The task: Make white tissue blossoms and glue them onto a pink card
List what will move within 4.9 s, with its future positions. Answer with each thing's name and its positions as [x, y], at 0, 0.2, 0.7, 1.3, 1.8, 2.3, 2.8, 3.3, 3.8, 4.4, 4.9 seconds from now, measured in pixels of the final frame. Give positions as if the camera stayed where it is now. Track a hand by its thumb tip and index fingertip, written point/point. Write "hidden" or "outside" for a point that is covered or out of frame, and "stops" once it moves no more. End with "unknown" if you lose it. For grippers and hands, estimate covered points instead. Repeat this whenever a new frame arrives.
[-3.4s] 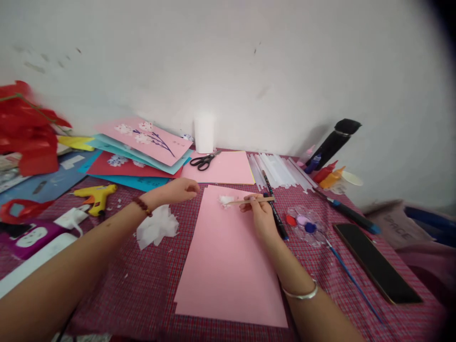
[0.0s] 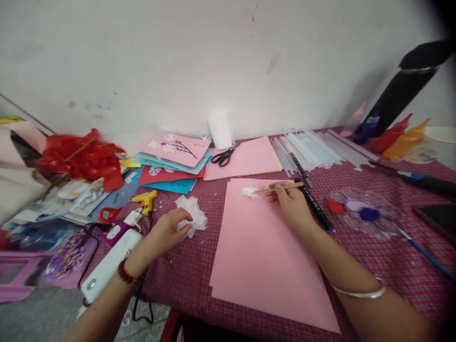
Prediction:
thin wooden stick: [278, 187] [278, 189] [279, 188] [277, 187] [276, 187] [275, 188] [278, 187] [270, 193] [263, 198] stops
small white tissue square: hidden hidden [185, 216] [226, 197] [250, 195] [245, 199] [254, 193] [254, 191] [250, 191] stops
left hand: [190, 223]/[192, 223] [193, 226]/[197, 225] [186, 217]/[183, 218] [224, 199]/[224, 198] [248, 195]/[247, 199] [246, 198]/[247, 201] [250, 194]/[251, 194] [251, 192]/[251, 193] [245, 182]/[246, 190] stops
right hand: [276, 185]/[271, 188] [276, 185]/[271, 188] [276, 185]/[271, 188] [276, 183]/[271, 188] [276, 182]/[271, 188] [276, 183]/[271, 187] [278, 182]/[273, 186] [268, 192]/[261, 194] [259, 198]/[251, 197] stops

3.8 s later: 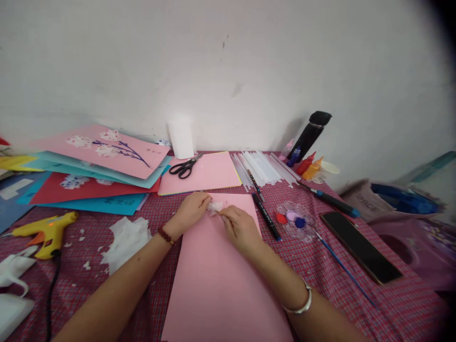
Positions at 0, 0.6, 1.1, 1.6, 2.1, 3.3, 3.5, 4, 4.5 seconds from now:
thin wooden stick: [228, 217] [227, 215] [227, 216] [228, 213] [247, 204] [244, 204] stops
right hand: [224, 218]/[216, 217] [225, 216]/[218, 215] [225, 217]/[218, 215] [226, 212]/[220, 211] [245, 202]/[238, 206] [242, 201]/[237, 203] stops

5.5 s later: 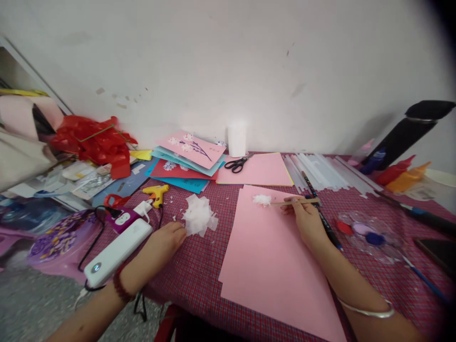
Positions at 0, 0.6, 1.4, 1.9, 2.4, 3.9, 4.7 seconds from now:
small white tissue square: hidden hidden [181, 231] [189, 221] [249, 190] [261, 198] [256, 200]
left hand: [180, 238]/[186, 242] [182, 233]/[182, 237] [179, 231]/[181, 229] [195, 220]/[191, 220] [252, 190]/[249, 189] [257, 202]/[257, 204] [256, 200]/[255, 202]

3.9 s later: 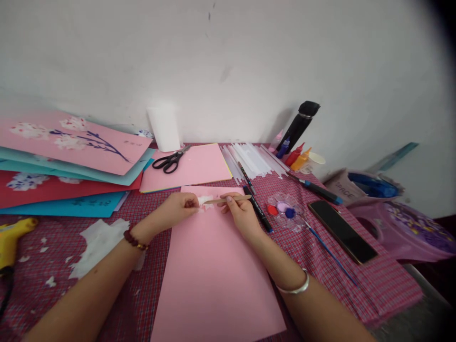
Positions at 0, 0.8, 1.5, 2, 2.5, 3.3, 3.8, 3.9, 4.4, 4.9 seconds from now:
thin wooden stick: [228, 199] [230, 199] [229, 203] [225, 205] [213, 214] [232, 204] stops
small white tissue square: [202, 203] [195, 210] [204, 205] [202, 204] hidden hidden hidden hidden hidden hidden
small white tissue square: hidden hidden hidden hidden hidden hidden [104, 288] [108, 284] [113, 282] [168, 221]
left hand: [197, 210]/[197, 211] [194, 211]/[193, 213] [200, 207]/[200, 205] [197, 199]/[199, 199] [189, 200]/[200, 197] [131, 209]/[130, 214] [107, 297]/[107, 283] [100, 293]/[105, 286] [115, 272]/[119, 275] [171, 212]/[171, 214]
right hand: [227, 197]/[221, 198] [231, 195]/[225, 199] [228, 201]/[221, 203] [223, 203]/[216, 204] [211, 222]/[201, 221] [231, 199]/[226, 203] [229, 201]/[224, 204] [229, 201]/[225, 203] [229, 200]/[224, 204] [232, 197]/[227, 202]

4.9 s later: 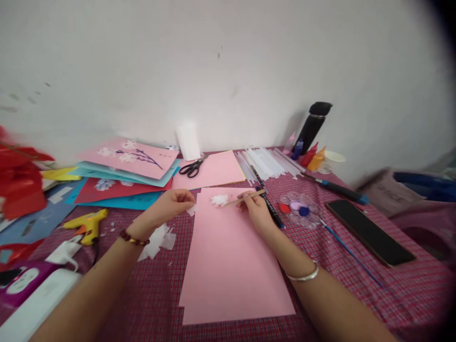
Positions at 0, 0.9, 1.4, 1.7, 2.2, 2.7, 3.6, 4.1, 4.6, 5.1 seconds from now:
thin wooden stick: [243, 199] [247, 197] [240, 200] [233, 204] [242, 201] [252, 196] [259, 192] [244, 197] [240, 197] [240, 197]
small white tissue square: [192, 209] [222, 205] [219, 203] [218, 202] hidden hidden hidden hidden hidden hidden
small white tissue square: hidden hidden hidden hidden hidden hidden [173, 233] [199, 197] [208, 199] [219, 209]
left hand: [194, 203]/[194, 206] [221, 203]/[221, 205] [217, 195]/[219, 193] [214, 192]/[219, 191] [215, 195]/[220, 194] [180, 187]/[180, 191] [168, 238]/[171, 242] [201, 199]/[197, 198] [209, 200]/[206, 200] [216, 207]/[217, 207]
right hand: [243, 193]/[239, 198] [248, 192]/[243, 196] [239, 197]/[234, 200] [235, 203]/[228, 203] [239, 200]/[233, 201] [246, 192]/[244, 200] [257, 185]/[252, 192] [245, 192]/[243, 197] [238, 195]/[235, 197] [239, 195]/[235, 196]

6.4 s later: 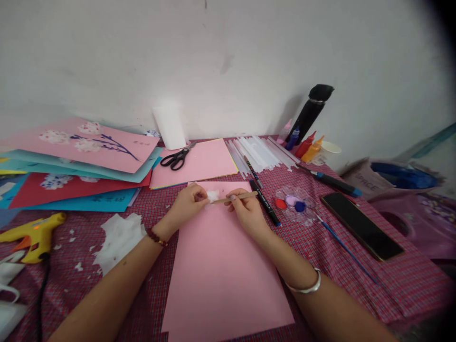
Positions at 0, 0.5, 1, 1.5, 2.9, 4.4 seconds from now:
thin wooden stick: [234, 198] [222, 207] [247, 193] [238, 199] [235, 191] [238, 195]
small white tissue square: hidden hidden hidden hidden [184, 211] [213, 197]
left hand: [207, 199]/[205, 200] [199, 194]/[204, 194] [200, 196]/[203, 194] [119, 233]/[120, 236] [187, 213]/[184, 215] [209, 197]/[209, 200]
right hand: [232, 196]/[227, 198] [221, 210]/[214, 209] [244, 191]/[239, 194] [235, 196]/[231, 199] [234, 189]/[230, 192] [238, 192]/[234, 195]

